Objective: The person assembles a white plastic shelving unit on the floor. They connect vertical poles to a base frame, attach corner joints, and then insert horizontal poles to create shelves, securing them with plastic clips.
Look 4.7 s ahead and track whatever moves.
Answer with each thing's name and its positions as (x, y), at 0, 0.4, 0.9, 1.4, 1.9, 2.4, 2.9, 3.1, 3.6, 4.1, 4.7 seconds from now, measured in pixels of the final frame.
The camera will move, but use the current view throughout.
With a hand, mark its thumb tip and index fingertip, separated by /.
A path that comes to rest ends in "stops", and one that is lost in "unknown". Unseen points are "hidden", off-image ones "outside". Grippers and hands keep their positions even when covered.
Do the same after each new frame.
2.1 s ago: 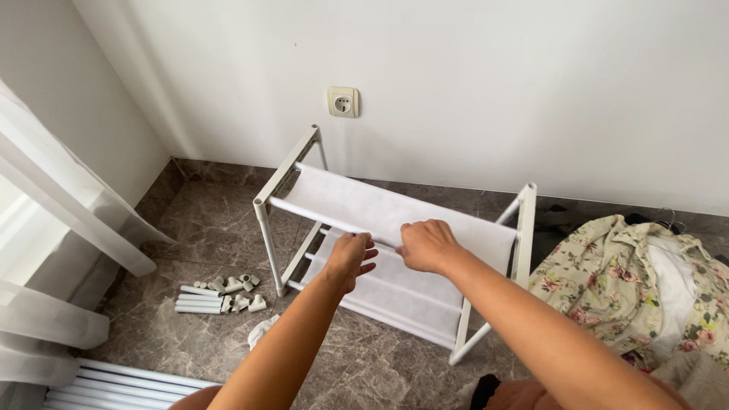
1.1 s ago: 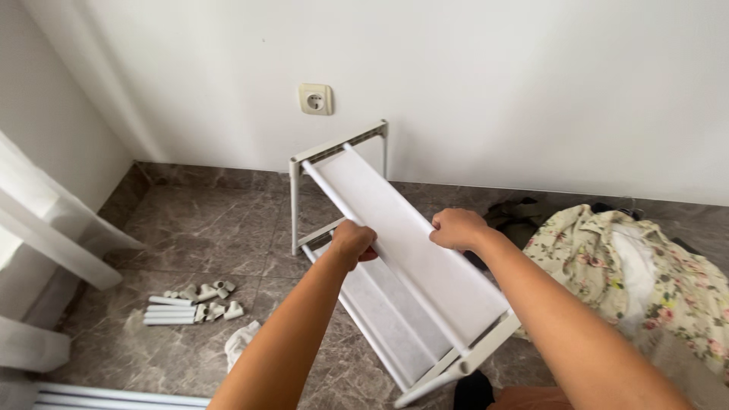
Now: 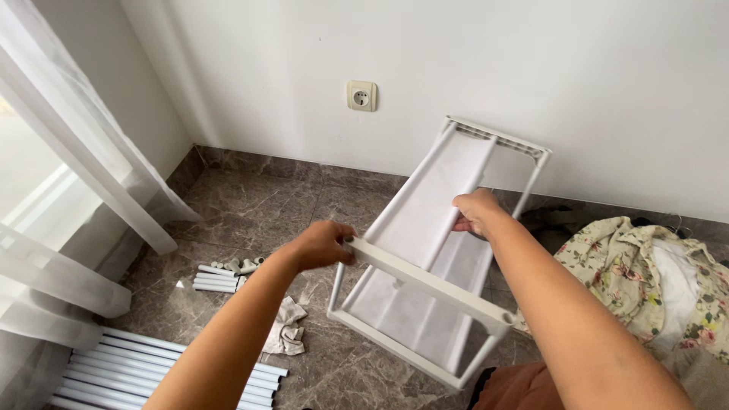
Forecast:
white shelving unit with fabric shelves: (427, 245) (415, 221) (410, 213) (400, 204) (441, 217) (441, 217) (441, 217) (441, 217) (441, 217) (441, 217) (380, 218)
long white pole: hidden hidden hidden hidden (201, 344) (201, 344) (203, 344) (196, 332) (212, 213) (421, 117) (568, 171)
left hand: (353, 261)/(356, 251) (313, 213)/(296, 215) (313, 208)/(304, 203) (295, 171)/(283, 162) (210, 254)/(214, 253) (182, 354)/(188, 349) (194, 359)/(200, 353) (179, 333)/(182, 339) (181, 181)/(197, 191) (361, 212)/(360, 216) (404, 205)/(406, 210)
right hand: (455, 200)/(453, 204) (426, 175)/(424, 178) (401, 179)/(398, 183) (382, 172)/(375, 180) (245, 213)/(248, 218) (221, 341)/(220, 342) (225, 349)/(227, 337) (221, 341)/(227, 332) (257, 235)/(252, 218) (433, 138)/(431, 122) (556, 183)/(534, 175)

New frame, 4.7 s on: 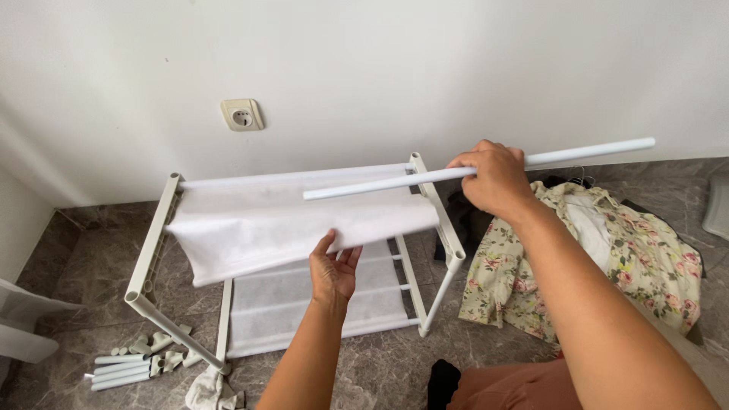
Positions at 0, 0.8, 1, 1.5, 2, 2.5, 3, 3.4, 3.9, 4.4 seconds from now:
long white pole: (478, 169) (464, 188) (466, 194) (544, 167) (559, 179) (545, 177) (540, 178) (516, 195) (484, 210) (458, 211)
left hand: (332, 232)/(337, 234) (326, 196)/(340, 186) (322, 201)/(334, 189) (330, 209)/(339, 201) (334, 205)/(343, 195) (342, 193)/(344, 198) (348, 200)/(348, 204) (356, 213)/(358, 216) (381, 210)/(371, 212) (381, 208)/(373, 210)
right hand: (471, 180)/(449, 176) (478, 196)/(467, 197) (480, 201)/(468, 201) (491, 190)/(472, 186) (508, 188)/(490, 182) (499, 188)/(483, 184) (497, 189)/(477, 184) (474, 208)/(451, 202) (462, 221)/(437, 210) (473, 216)/(459, 211)

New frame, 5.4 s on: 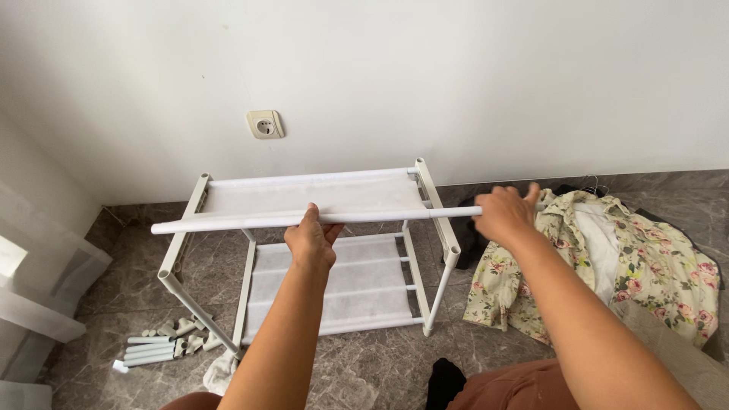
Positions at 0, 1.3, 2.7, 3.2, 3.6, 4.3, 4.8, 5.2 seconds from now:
long white pole: (359, 216) (324, 228) (310, 249) (310, 250) (313, 251) (288, 247) stops
left hand: (311, 205)/(315, 212) (345, 216)/(347, 223) (337, 237)/(340, 245) (338, 238)/(337, 246) (342, 242)/(339, 245) (185, 269)/(163, 248) (190, 266)/(179, 249) (186, 266)/(182, 250)
right hand: (479, 219)/(476, 219) (475, 217)/(475, 211) (468, 243)/(463, 236) (469, 243)/(462, 237) (471, 244)/(467, 236) (231, 243)/(226, 241) (198, 252)/(181, 244) (197, 249)/(186, 248)

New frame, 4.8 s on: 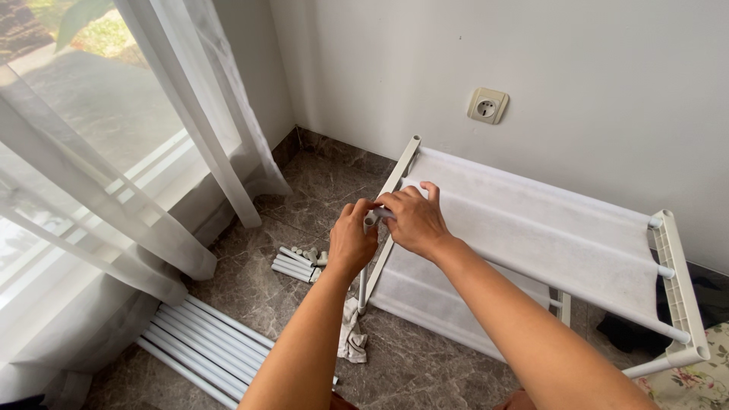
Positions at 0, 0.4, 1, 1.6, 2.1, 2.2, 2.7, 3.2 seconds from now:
long white pole: (518, 271) (519, 272) (519, 272) (520, 273) (519, 274) (520, 275) (530, 284) (530, 284)
left hand: (374, 228)/(372, 209) (372, 227)/(374, 210) (370, 226)/(371, 213) (368, 226)/(374, 215) (370, 227)/(366, 207) (372, 228)/(367, 209) (396, 225)/(404, 202) (600, 279)/(606, 274)
right hand: (388, 219)/(377, 205) (390, 217)/(380, 211) (388, 220)/(375, 212) (391, 222)/(380, 216) (390, 225)/(385, 214) (389, 225)/(385, 211) (428, 224)/(428, 211) (680, 285)/(678, 278)

